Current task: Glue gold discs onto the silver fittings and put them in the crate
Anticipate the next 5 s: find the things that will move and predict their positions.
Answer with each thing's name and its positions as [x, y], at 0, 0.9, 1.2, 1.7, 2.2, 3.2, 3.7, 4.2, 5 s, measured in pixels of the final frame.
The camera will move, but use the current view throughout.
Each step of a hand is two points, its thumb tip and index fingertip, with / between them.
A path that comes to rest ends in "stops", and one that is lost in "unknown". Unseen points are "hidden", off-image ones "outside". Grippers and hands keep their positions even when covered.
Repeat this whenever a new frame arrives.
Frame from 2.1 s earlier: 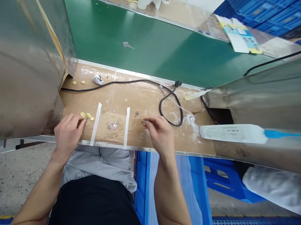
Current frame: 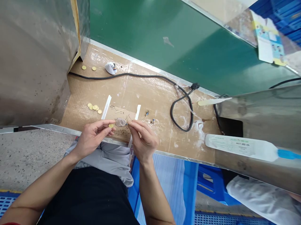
silver fitting: [127, 124] [128, 123] [128, 123] [130, 129] [123, 134] [121, 136] [122, 138] [122, 139] [127, 144]
gold disc: [111, 126] [111, 126] [111, 126] [114, 129] [118, 133] [118, 135] [120, 137] [123, 138] [127, 140]
left hand: [113, 128]/[115, 122] [112, 128]/[115, 122] [113, 129]/[115, 122] [116, 132]/[118, 124] [123, 136]/[121, 131] [120, 137]/[120, 133] [119, 139]/[123, 135] [118, 139]/[123, 137] [122, 140]/[133, 132]
right hand: [131, 126]/[127, 123] [133, 124]/[128, 121] [132, 124]/[127, 122] [134, 130]/[133, 127] [126, 136]/[125, 134] [124, 138]/[124, 136] [125, 141]/[126, 140] [125, 145]/[125, 144] [129, 141]/[130, 139]

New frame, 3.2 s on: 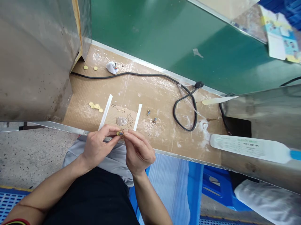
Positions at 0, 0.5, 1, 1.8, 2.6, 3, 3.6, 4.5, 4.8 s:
silver fitting: [122, 134] [122, 136] [122, 137] [128, 142] [189, 166] hidden hidden hidden hidden
gold disc: [119, 133] [121, 135] [124, 136] [128, 138] [190, 166] hidden hidden hidden hidden
left hand: [121, 135]/[120, 131] [120, 137]/[124, 133] [118, 137]/[123, 135] [123, 138]/[134, 130] [158, 163]/[149, 142] [160, 166]/[151, 142] [168, 169]/[156, 146] [103, 109]/[102, 107] [104, 109]/[102, 108]
right hand: [125, 136]/[124, 134] [126, 139]/[127, 138] [126, 143]/[125, 142] [130, 139]/[130, 137] [189, 167]/[188, 163] [157, 143]/[156, 144] [152, 142]/[150, 143] [177, 159]/[170, 158] [180, 143]/[175, 139]

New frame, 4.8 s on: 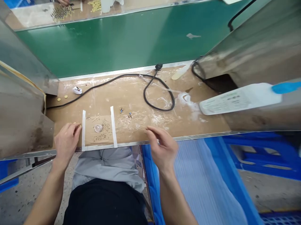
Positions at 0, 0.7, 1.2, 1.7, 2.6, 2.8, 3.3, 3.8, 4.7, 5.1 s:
silver fitting: [130, 116] [125, 120] [120, 123] [113, 125] [99, 130] [98, 130] [98, 130] [99, 130] stops
left hand: [81, 127]/[81, 126] [84, 137]/[83, 135] [86, 136]/[90, 137] [88, 137]/[92, 131] [89, 138]/[94, 132] stops
right hand: [149, 131]/[147, 128] [125, 119]/[125, 120] [122, 124]/[121, 123] [117, 125]/[113, 123] [103, 131]/[97, 129] [103, 131]/[96, 129] [103, 132]/[95, 129] [103, 132]/[97, 129] [104, 129]/[96, 128] [105, 129]/[97, 127]

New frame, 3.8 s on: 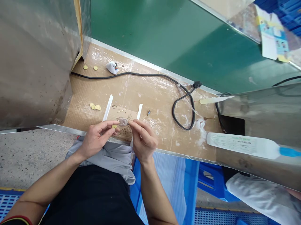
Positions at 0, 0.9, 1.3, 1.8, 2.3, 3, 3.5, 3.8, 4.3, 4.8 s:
silver fitting: [128, 122] [130, 121] [130, 121] [127, 131] [127, 134] [125, 135] [124, 137] [124, 138] [122, 141] [128, 145]
gold disc: [114, 126] [115, 126] [115, 126] [119, 130] [121, 133] [121, 135] [121, 135] [122, 137] [124, 138] [126, 140]
left hand: [115, 129]/[119, 123] [116, 129]/[120, 122] [116, 130]/[119, 122] [120, 133]/[124, 126] [122, 136]/[125, 130] [122, 137]/[128, 131] [119, 138]/[128, 132] [119, 140]/[127, 134] [120, 140]/[127, 138] [122, 141]/[132, 128]
right hand: [133, 127]/[127, 122] [135, 125]/[129, 120] [136, 124]/[130, 120] [131, 133]/[131, 130] [130, 136]/[130, 134] [128, 136]/[127, 134] [129, 139]/[127, 137] [129, 143]/[127, 140] [126, 147]/[124, 145] [130, 140]/[130, 138]

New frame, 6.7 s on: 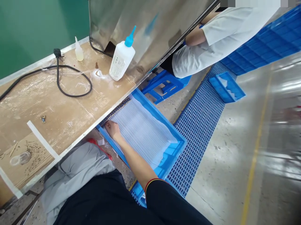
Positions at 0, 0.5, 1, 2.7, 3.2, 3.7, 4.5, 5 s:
silver fitting: [43, 119] [43, 119] [43, 119] hidden hidden hidden [19, 169] [20, 168]
right hand: [107, 126]/[105, 127] [107, 123]/[107, 125] [59, 129]/[55, 128] unknown

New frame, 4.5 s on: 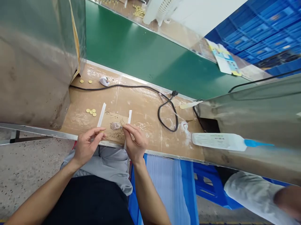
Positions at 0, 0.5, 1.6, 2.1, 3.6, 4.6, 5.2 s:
silver fitting: [122, 127] [121, 127] [122, 126] [116, 138] [130, 146] [122, 145] [122, 146]
gold disc: hidden hidden [103, 133] [111, 138] [122, 145] [120, 144] hidden
left hand: [103, 133]/[105, 129] [103, 133]/[106, 131] [104, 135]/[107, 130] [111, 139]/[114, 133] [124, 147]/[125, 141] [120, 145]/[123, 141] [117, 145]/[124, 143]
right hand: [125, 129]/[122, 126] [125, 129]/[121, 126] [126, 128]/[122, 124] [120, 140]/[118, 137] [131, 146]/[132, 144] [125, 147]/[127, 144] [123, 150]/[126, 147]

